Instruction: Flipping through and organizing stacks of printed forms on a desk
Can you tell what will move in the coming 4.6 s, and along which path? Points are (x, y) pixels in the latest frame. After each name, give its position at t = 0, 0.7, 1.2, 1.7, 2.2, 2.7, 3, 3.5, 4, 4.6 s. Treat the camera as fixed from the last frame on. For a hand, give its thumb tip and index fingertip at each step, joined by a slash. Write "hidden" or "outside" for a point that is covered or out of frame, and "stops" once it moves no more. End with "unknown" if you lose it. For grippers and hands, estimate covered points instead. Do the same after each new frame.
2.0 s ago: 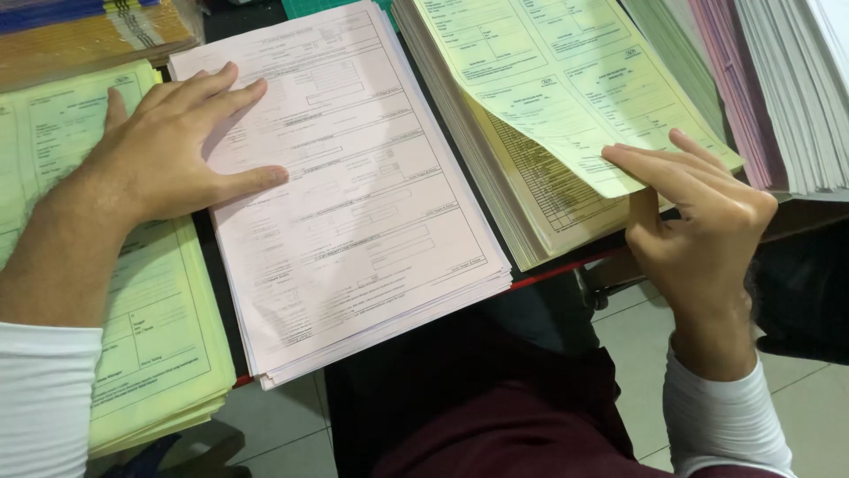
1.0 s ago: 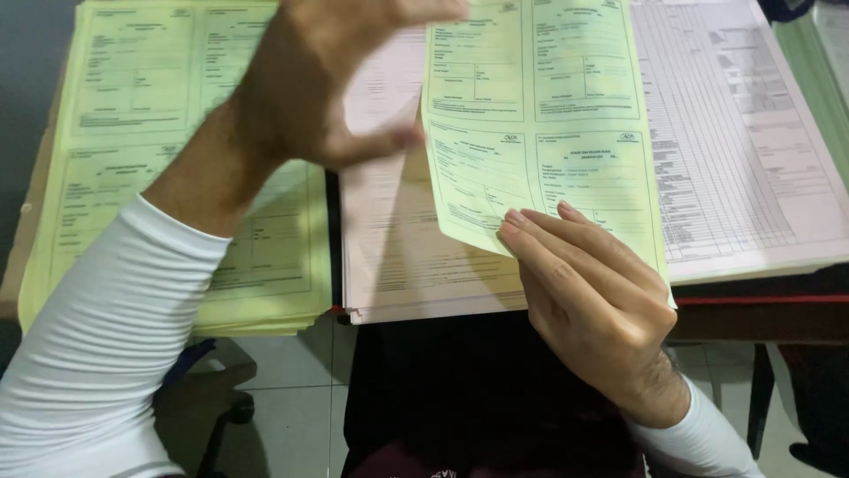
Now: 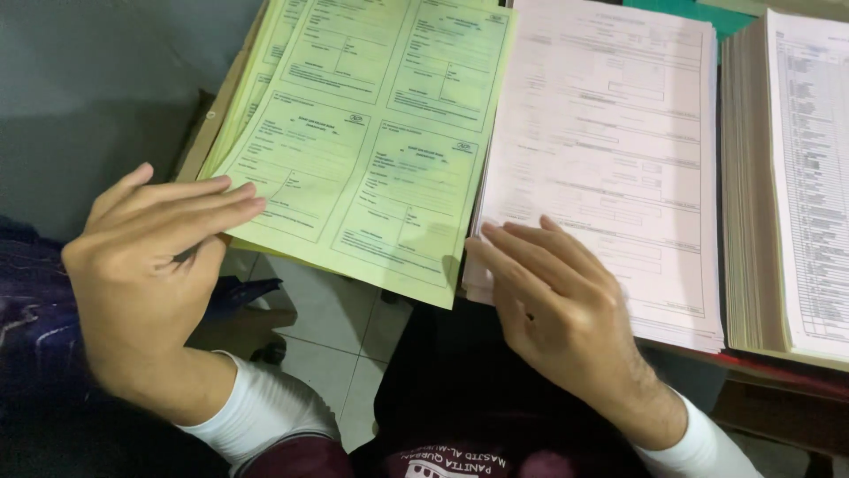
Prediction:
yellow-green four-panel form: (375, 117) (344, 103) (418, 73) stops
pink checklist grid form: (820, 186) (820, 186) (820, 186) (820, 186) (820, 186) outside outside outside outside outside
left hand: (215, 203)/(253, 202) (267, 255)/(226, 173) (258, 251)/(231, 170) (457, 192)/(503, 40) (581, 16)/outside (543, 36)/outside (544, 48)/outside (525, 15)/outside (525, 18)/outside (532, 20)/(527, 3)
right hand: (499, 269)/(472, 247) (407, 272)/(396, 244) (574, 297)/(576, 265) (832, 315)/outside outside outside outside outside outside (765, 278)/(771, 278)

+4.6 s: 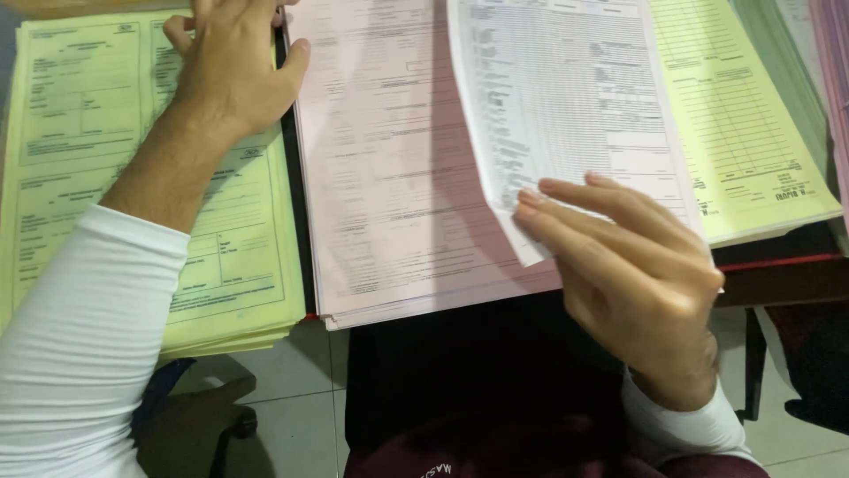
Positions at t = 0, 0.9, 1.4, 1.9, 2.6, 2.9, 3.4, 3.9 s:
pink checklist grid form: (573, 100) (398, 152) (432, 141) stops
yellow receipt form with four tables: (730, 100) (730, 100) (730, 100) (699, 69) (715, 55) (650, 69) (439, 93) (180, 181)
left hand: (297, 41)/(285, 27) (306, 67)/(293, 34) (321, 59)/(312, 27) (330, 61)/(321, 28) (332, 56)/(322, 26) (330, 47)/outside (478, 198)/(468, 219) (8, 290)/(87, 303)
right hand: (527, 219)/(519, 219) (414, 310)/(409, 236) (611, 239)/(619, 177) (644, 221)/(635, 168) (750, 160)/(754, 149) (673, 164)/(677, 170) (504, 204)/(483, 206) (396, 251)/(387, 253)

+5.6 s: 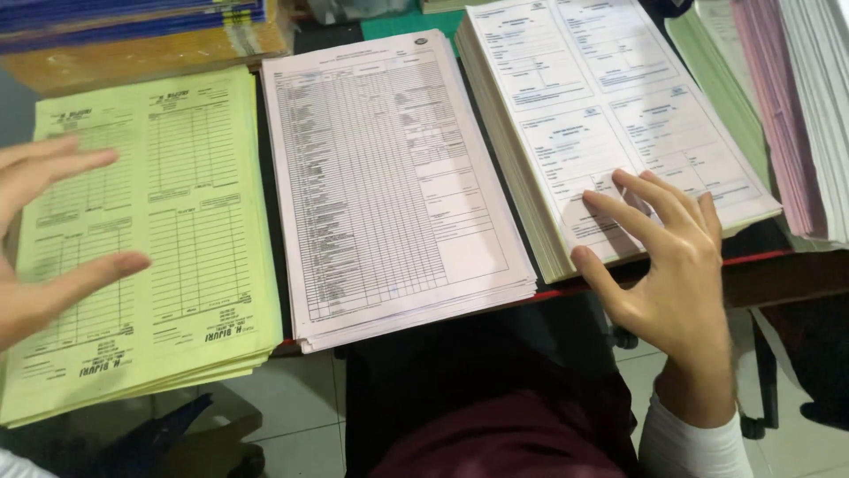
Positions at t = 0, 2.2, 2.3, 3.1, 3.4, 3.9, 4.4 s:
pink four-panel form: (597, 106) (378, 162) (380, 163) (373, 169) stops
yellow dense table form: hidden (597, 119) (597, 119) (597, 119) (597, 119) (551, 128) (453, 192)
left hand: (165, 240)/(143, 133) (288, 77)/(254, 88) (297, 102)/(271, 85) (290, 108)/(283, 82) (289, 111)/(282, 84) (244, 117)/(231, 88) (393, 310)/(388, 315)
right hand: (575, 252)/(586, 201) (403, 286)/(334, 272) (356, 313)/(311, 273) (553, 260)/(562, 217) (554, 259)/(561, 220) (600, 246)/(570, 211) (433, 296)/(414, 306)

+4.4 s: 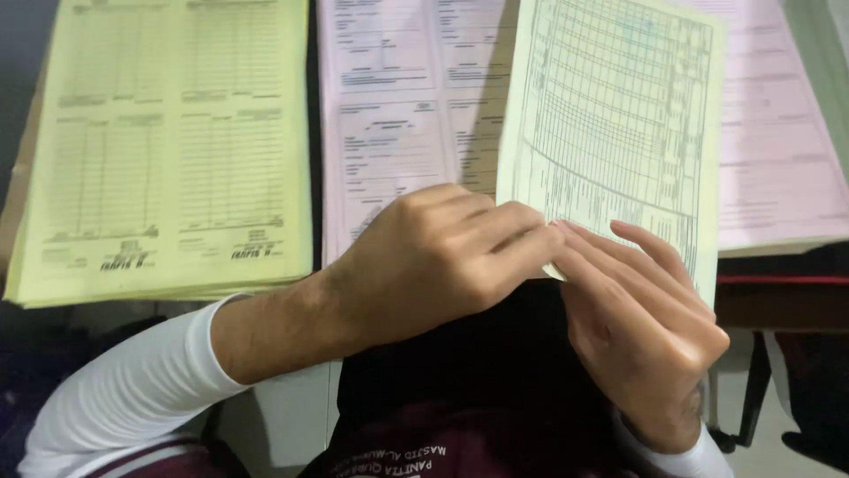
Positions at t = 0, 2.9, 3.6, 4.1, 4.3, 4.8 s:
yellow dense table form: (613, 139) (176, 113) stops
pink sectioned form: (763, 119) (763, 119) (808, 177) (801, 150) (686, 166) (509, 150)
left hand: (552, 244)/(533, 248) (417, 8)/(375, 16) (397, 94)/(391, 41) (400, 71)/(403, 38) (395, 50)/(407, 20) (415, 59)/(396, 31)
right hand: (573, 246)/(552, 249) (678, 294)/(710, 227) (680, 297)/(704, 239) outside/(834, 259) (739, 283)/(697, 265) (494, 288)/(454, 251)

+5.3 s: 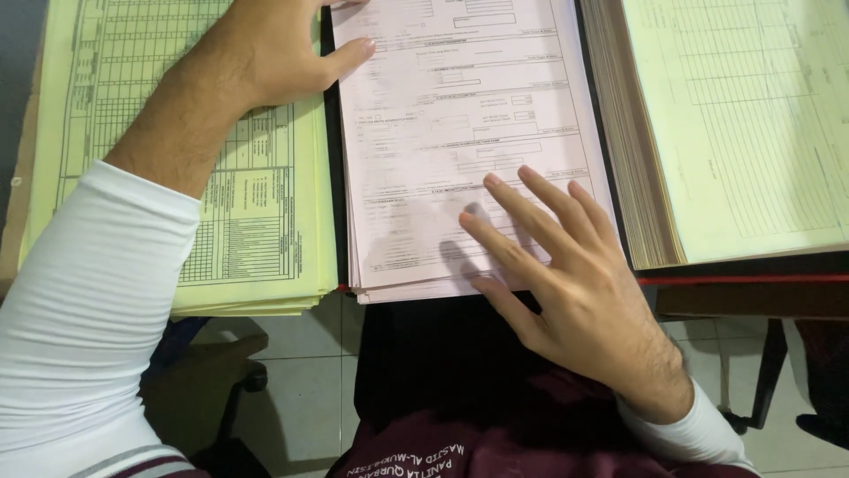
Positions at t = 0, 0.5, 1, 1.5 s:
left hand: (367, 50)/(353, 10) (364, 50)/outside (368, 47)/outside (371, 30)/outside
right hand: (473, 283)/(464, 216) (540, 273)/(558, 221) (691, 231)/(711, 178) (803, 253)/(808, 169)

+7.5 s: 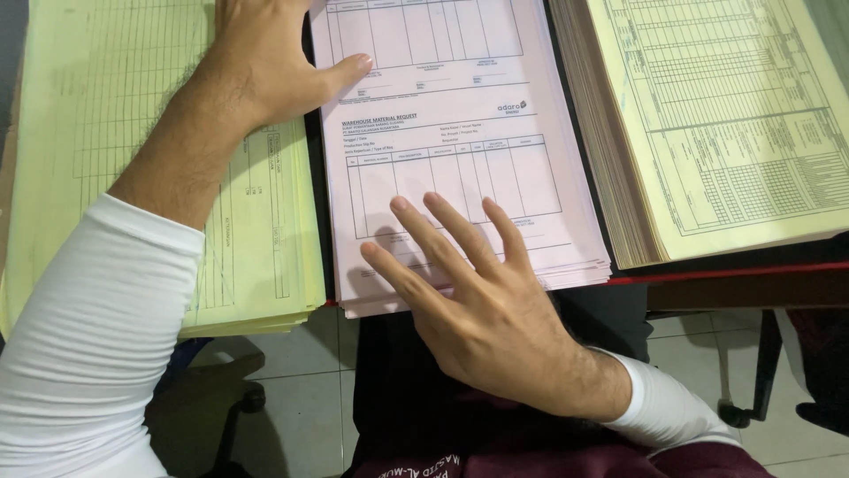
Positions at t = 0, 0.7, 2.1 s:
pink warehouse material request form: (444, 119) (417, 115) (417, 115)
yellow dense table form: (716, 86) (716, 86) (670, 88)
left hand: (368, 66)/(331, 11) (343, 27)/outside (592, 139)/(620, 143)
right hand: (415, 300)/(370, 245) (648, 217)/(656, 164) (689, 222)/(664, 170)

